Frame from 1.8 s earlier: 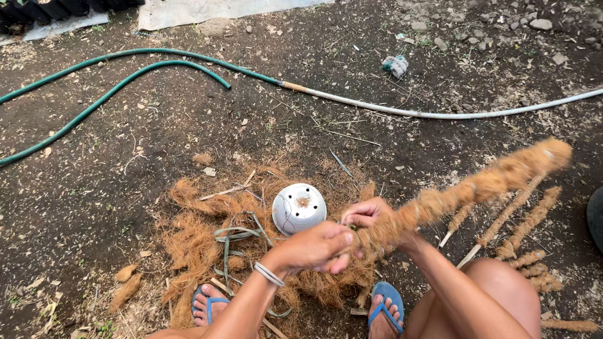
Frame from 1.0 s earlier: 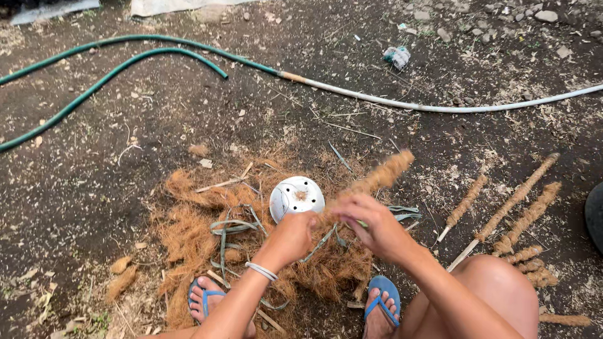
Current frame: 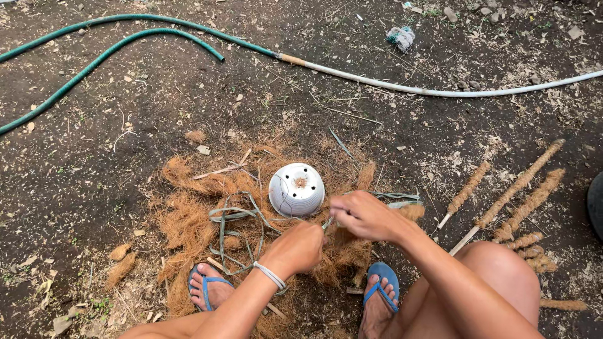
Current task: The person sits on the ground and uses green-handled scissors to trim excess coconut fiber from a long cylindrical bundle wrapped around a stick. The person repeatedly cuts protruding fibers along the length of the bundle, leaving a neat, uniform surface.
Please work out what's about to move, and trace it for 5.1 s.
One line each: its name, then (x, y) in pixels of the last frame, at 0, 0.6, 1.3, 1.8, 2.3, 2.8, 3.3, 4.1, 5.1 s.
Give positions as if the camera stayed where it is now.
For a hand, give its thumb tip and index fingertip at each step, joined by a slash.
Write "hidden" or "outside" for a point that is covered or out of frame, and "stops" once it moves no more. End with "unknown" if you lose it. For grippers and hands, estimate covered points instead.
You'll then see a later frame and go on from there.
coconut fiber-wrapped stick: (400, 215) (393, 212) (453, 143) (452, 194) (398, 205) (366, 179) (363, 146) (438, 188) (394, 164)
thin gray-green twine: (328, 222) (325, 221) (336, 224) (339, 206) (329, 216) (317, 227) (328, 210) (338, 211) (337, 209)
left hand: (314, 246)/(311, 249) (327, 236)/(326, 244) (325, 209)/(318, 223) (350, 232)/(343, 247) (318, 234)/(321, 232) (318, 215)/(315, 225) (324, 200)/(311, 212) (351, 228)/(348, 239) (330, 212)/(335, 209)
right hand: (332, 211)/(343, 216) (326, 199)/(331, 217) (346, 217)/(347, 237) (340, 188)/(330, 195) (343, 217)/(323, 207) (325, 219)/(329, 224) (338, 217)/(334, 221) (340, 199)/(333, 199) (345, 201)/(342, 199)

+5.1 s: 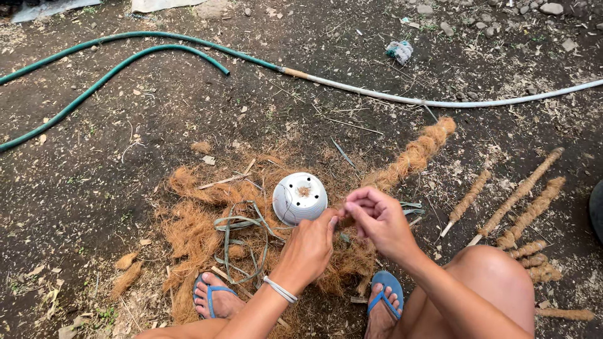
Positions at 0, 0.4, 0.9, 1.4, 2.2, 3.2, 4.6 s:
coconut fiber-wrapped stick: (396, 169) (399, 165) (405, 166) (401, 168) (375, 149) (344, 135) (391, 185)
thin gray-green twine: (341, 213) (344, 215) (344, 213) (342, 214) (332, 217) (332, 208) (334, 224)
left hand: (335, 216)/(339, 213) (335, 216)/(341, 215) (342, 217)/(347, 222) (342, 219)/(345, 226) (327, 208)/(329, 227) (310, 209)/(308, 191) (321, 239)/(316, 228)
right hand: (349, 206)/(346, 203) (359, 210)/(358, 209) (355, 212)/(353, 212) (351, 208)/(351, 208) (344, 218)/(344, 207) (360, 218)/(361, 223) (347, 210)/(348, 213)

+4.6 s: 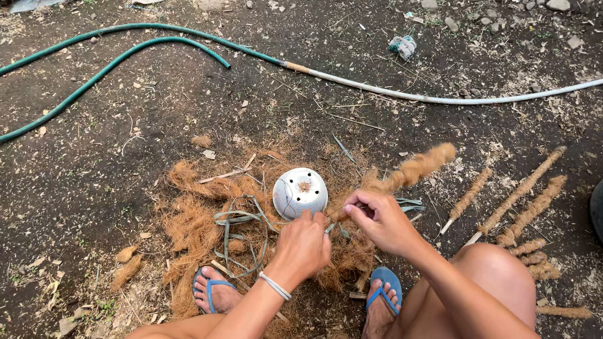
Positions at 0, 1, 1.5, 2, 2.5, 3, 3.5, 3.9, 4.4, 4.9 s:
coconut fiber-wrapped stick: (391, 183) (393, 253) (365, 209) (347, 129) (435, 140) (378, 105) (382, 116) (407, 156) (398, 174) (418, 190)
thin gray-green twine: (334, 222) (341, 209) (339, 207) (326, 230) (343, 233) (314, 217) (317, 204) (319, 194) (320, 182) (328, 176)
left hand: (320, 237)/(315, 226) (338, 251)/(339, 247) (301, 235)/(309, 230) (310, 202)/(304, 210) (333, 222)/(332, 237) (317, 196)/(322, 196) (312, 188)/(307, 190) (325, 210)/(315, 205) (312, 218)/(313, 212) (335, 210)/(321, 204)
right hand: (347, 208)/(347, 211) (347, 184)/(350, 185) (346, 211)/(350, 210) (335, 226)/(339, 228) (353, 223)/(358, 233) (318, 220)/(318, 222) (330, 221)/(334, 220) (318, 182)/(337, 185) (317, 169)/(326, 172) (321, 155)/(331, 159)

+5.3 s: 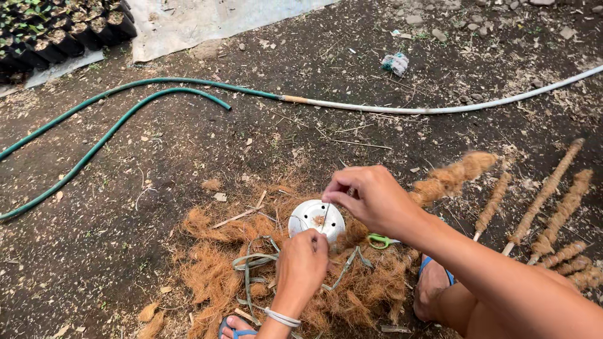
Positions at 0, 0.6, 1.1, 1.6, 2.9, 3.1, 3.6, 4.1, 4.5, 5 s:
coconut fiber-wrapped stick: (415, 196) (360, 139) (356, 126) (436, 189) (384, 168) (383, 171) (391, 160) (382, 160) (387, 162) (383, 136)
thin gray-green twine: (326, 216) (315, 224) (309, 222) (326, 223) (314, 215) (314, 217) (308, 218) (311, 215) (314, 212) (317, 209)
left hand: (323, 235)/(327, 246) (289, 210)/(294, 225) (288, 200)/(295, 220) (319, 223)/(319, 222) (310, 218)/(309, 219) (311, 221)/(307, 221) (314, 225)/(316, 227) (306, 222)/(305, 223) (302, 218)/(300, 219) (314, 221)/(311, 211)
right hand: (325, 200)/(327, 198) (336, 232)/(331, 229) (334, 232)/(331, 230) (320, 207)/(320, 211) (319, 222)/(324, 220) (321, 219)/(326, 216) (316, 220)/(313, 213) (324, 225)/(327, 214) (327, 222)/(328, 214) (330, 190)/(327, 193)

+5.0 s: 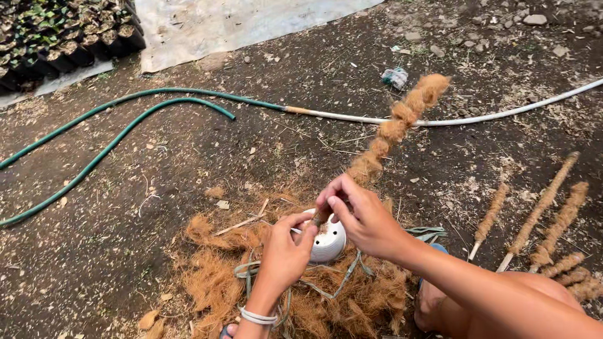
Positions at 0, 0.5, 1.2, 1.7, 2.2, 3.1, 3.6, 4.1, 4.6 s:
coconut fiber-wrapped stick: (379, 149) (348, 137) (462, 240) (449, 208) (324, 114) (315, 121) (389, 174) (424, 202) (390, 165)
thin gray-green twine: (316, 217) (317, 212) (359, 212) (354, 190) (310, 212) (310, 217) (334, 198) (343, 210) (331, 192)
left hand: (312, 228)/(309, 218) (305, 233)/(302, 230) (354, 254)/(355, 247) (338, 255)/(357, 225) (303, 215)/(303, 203) (300, 212)/(296, 199) (314, 238)/(321, 222) (332, 249)/(336, 225) (319, 231)/(322, 223)
right hand: (329, 199)/(326, 201) (332, 197)/(330, 197) (350, 184)/(351, 190) (354, 174)/(356, 173) (318, 219)/(324, 174) (329, 219)/(326, 218) (335, 192)/(340, 194) (334, 198)/(343, 201) (335, 185)/(339, 169)

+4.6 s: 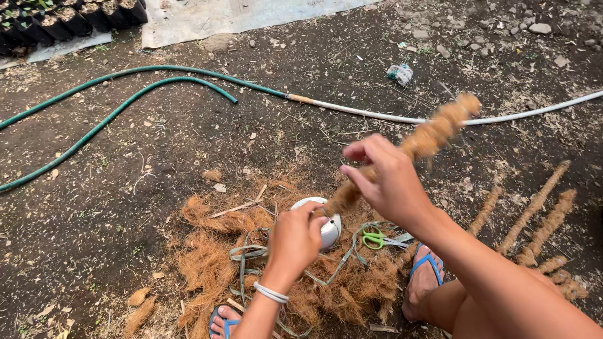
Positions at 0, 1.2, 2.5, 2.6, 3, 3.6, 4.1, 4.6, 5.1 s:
coconut fiber-wrapped stick: (400, 158) (418, 202) (314, 94) (309, 92) (341, 117) (368, 145) (373, 163) (378, 170) (378, 166)
thin gray-green twine: (339, 181) (334, 208) (311, 202) (307, 201) (306, 197) (314, 199) (317, 208) (324, 205) (326, 207)
left hand: (323, 220)/(325, 213) (326, 231)/(326, 218) (297, 193)/(293, 184) (299, 192)/(292, 183) (308, 198)/(285, 167) (315, 214)/(294, 172) (319, 217)/(305, 184) (324, 216)/(320, 202) (326, 215)/(326, 206)
right hand: (345, 174)/(349, 158) (348, 201)/(341, 201) (323, 206)/(319, 203) (317, 211)/(313, 207) (326, 210)/(316, 200) (318, 202)/(319, 198) (319, 208)/(327, 208) (323, 211)/(324, 206) (323, 207)/(330, 205)

